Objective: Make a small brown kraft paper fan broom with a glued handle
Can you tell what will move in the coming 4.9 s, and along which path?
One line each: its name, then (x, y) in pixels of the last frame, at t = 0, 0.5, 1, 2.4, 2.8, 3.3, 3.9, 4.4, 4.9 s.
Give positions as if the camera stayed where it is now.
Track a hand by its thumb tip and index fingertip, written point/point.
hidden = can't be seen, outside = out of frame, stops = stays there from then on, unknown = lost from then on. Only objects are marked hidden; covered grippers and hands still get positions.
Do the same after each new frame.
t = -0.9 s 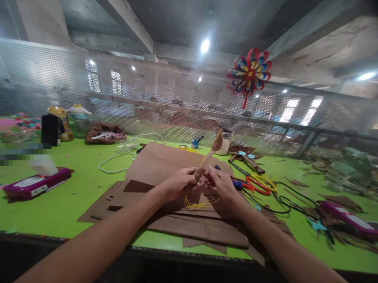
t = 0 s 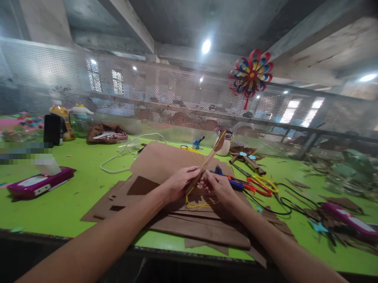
brown paper fan broom with yellow strings: (206, 164) (208, 164) (207, 161) (197, 156) (199, 155) (193, 159) stops
left hand: (204, 172)/(207, 175) (207, 174)/(209, 178) (207, 174)/(211, 176) (199, 168)/(201, 168) (203, 172)/(203, 170) (201, 169)/(201, 169) (203, 169)/(205, 174) (199, 166)/(205, 165) (196, 163)/(200, 164)
right hand: (207, 173)/(202, 183) (207, 173)/(204, 186) (211, 170)/(207, 184) (203, 178)/(199, 181) (197, 180)/(194, 183) (197, 180)/(196, 188) (191, 188)/(192, 188) (207, 180)/(200, 181) (198, 194)/(200, 197)

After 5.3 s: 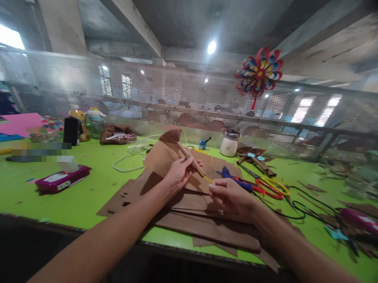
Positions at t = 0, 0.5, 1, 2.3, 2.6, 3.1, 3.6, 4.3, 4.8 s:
brown paper fan broom with yellow strings: (187, 155) (187, 153) (200, 155) (193, 163) (191, 163) (191, 162) (192, 161) (199, 159) (198, 160)
large creased kraft paper sheet: (174, 162) (174, 161) (181, 159) (177, 163) (175, 165) (174, 166) (177, 166) stops
left hand: (193, 158)/(194, 159) (194, 159)/(195, 160) (206, 163)/(208, 165) (195, 162)/(198, 162) (194, 162)/(196, 161) (192, 161)/(194, 161) (198, 162)/(197, 164) (205, 163)/(208, 167) (205, 163)/(204, 164)
right hand: (210, 187)/(211, 196) (223, 174)/(224, 180) (204, 187)/(203, 189) (201, 209)/(205, 217) (205, 208)/(210, 215) (220, 226)/(221, 236) (206, 186)/(203, 188) (204, 192)/(202, 195) (203, 197)/(203, 198)

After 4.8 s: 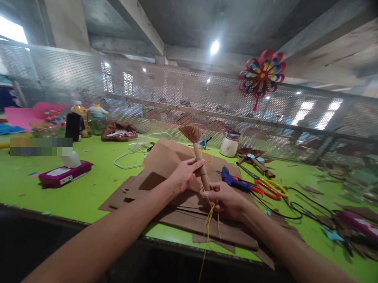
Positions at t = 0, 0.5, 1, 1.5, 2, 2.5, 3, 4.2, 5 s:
brown paper fan broom with yellow strings: (199, 159) (196, 160) (195, 160) (194, 156) (192, 154) (190, 154) (195, 153) (192, 160) (186, 157)
left hand: (206, 162)/(205, 163) (201, 159)/(200, 161) (200, 159)/(199, 162) (200, 159)/(199, 161) (194, 159)/(197, 158) (194, 158)/(195, 156) (201, 159)/(201, 158) (195, 154)/(196, 153) (185, 148)/(186, 148)
right hand: (203, 195)/(203, 196) (207, 191)/(202, 196) (204, 197)/(205, 200) (205, 195)/(203, 209) (208, 197)/(212, 218) (204, 208)/(219, 220) (195, 184)/(191, 182) (196, 189)/(197, 201) (194, 200)/(198, 208)

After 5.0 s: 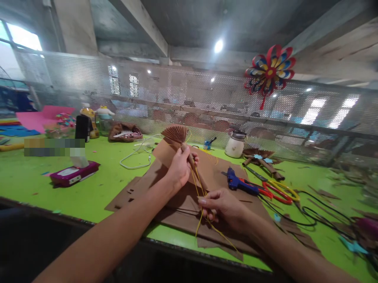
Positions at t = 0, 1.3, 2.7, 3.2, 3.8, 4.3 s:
brown paper fan broom with yellow strings: (190, 158) (187, 157) (189, 164) (158, 154) (113, 171) (112, 173)
large creased kraft paper sheet: (185, 164) (186, 163) (191, 164) (189, 168) (189, 168) (193, 162)
left hand: (189, 148)/(190, 148) (188, 148)/(190, 148) (195, 156)/(192, 155) (168, 144)/(169, 143) (121, 170)/(115, 172) (182, 157)/(190, 147)
right hand: (199, 203)/(203, 211) (229, 229)/(236, 226) (212, 188)/(209, 186) (199, 197)/(197, 185) (201, 196)/(200, 188) (202, 193)/(202, 187)

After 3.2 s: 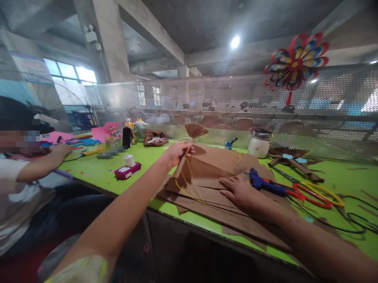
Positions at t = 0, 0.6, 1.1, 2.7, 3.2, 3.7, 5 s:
brown paper fan broom with yellow strings: (184, 154) (152, 168) stops
large creased kraft paper sheet: (210, 166) (210, 166) (214, 161) (219, 174) stops
blue hot glue gun: (265, 183) (265, 183) (265, 183) (256, 183) (255, 183) (257, 184) (267, 186)
left hand: (192, 146)/(193, 145) (157, 167)/(153, 168) (205, 156)/(211, 147) (211, 174)/(211, 166) (213, 172)/(209, 170) (222, 162)/(221, 156) (222, 169)/(222, 162)
right hand: (221, 191)/(219, 181) (223, 191)/(222, 184) (224, 188)/(224, 184) (283, 189)/(270, 178) (275, 190)/(277, 193) (281, 196)/(279, 189) (279, 197)/(272, 183)

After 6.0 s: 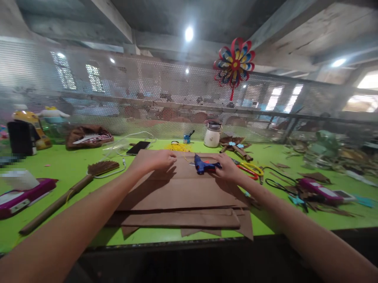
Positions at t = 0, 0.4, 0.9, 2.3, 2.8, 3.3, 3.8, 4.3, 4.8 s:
stack of kraft paper sheets: (176, 213) (176, 213) (176, 213) (176, 213) (176, 213) (176, 213) (171, 204) stops
left hand: (177, 159)/(177, 160) (191, 158)/(191, 156) (187, 188)/(188, 184) (188, 213)/(191, 196) (190, 204)/(188, 204) (194, 225)/(198, 202) (188, 200)/(190, 198) (189, 195)/(190, 191) (187, 205)/(202, 202)
right hand: (215, 167)/(209, 158) (247, 149)/(242, 147) (236, 193)/(226, 184) (240, 190)/(236, 192) (256, 233)/(247, 223) (262, 233)/(252, 231) (262, 231)/(255, 227) (259, 239)/(249, 235) (272, 243)/(265, 240)

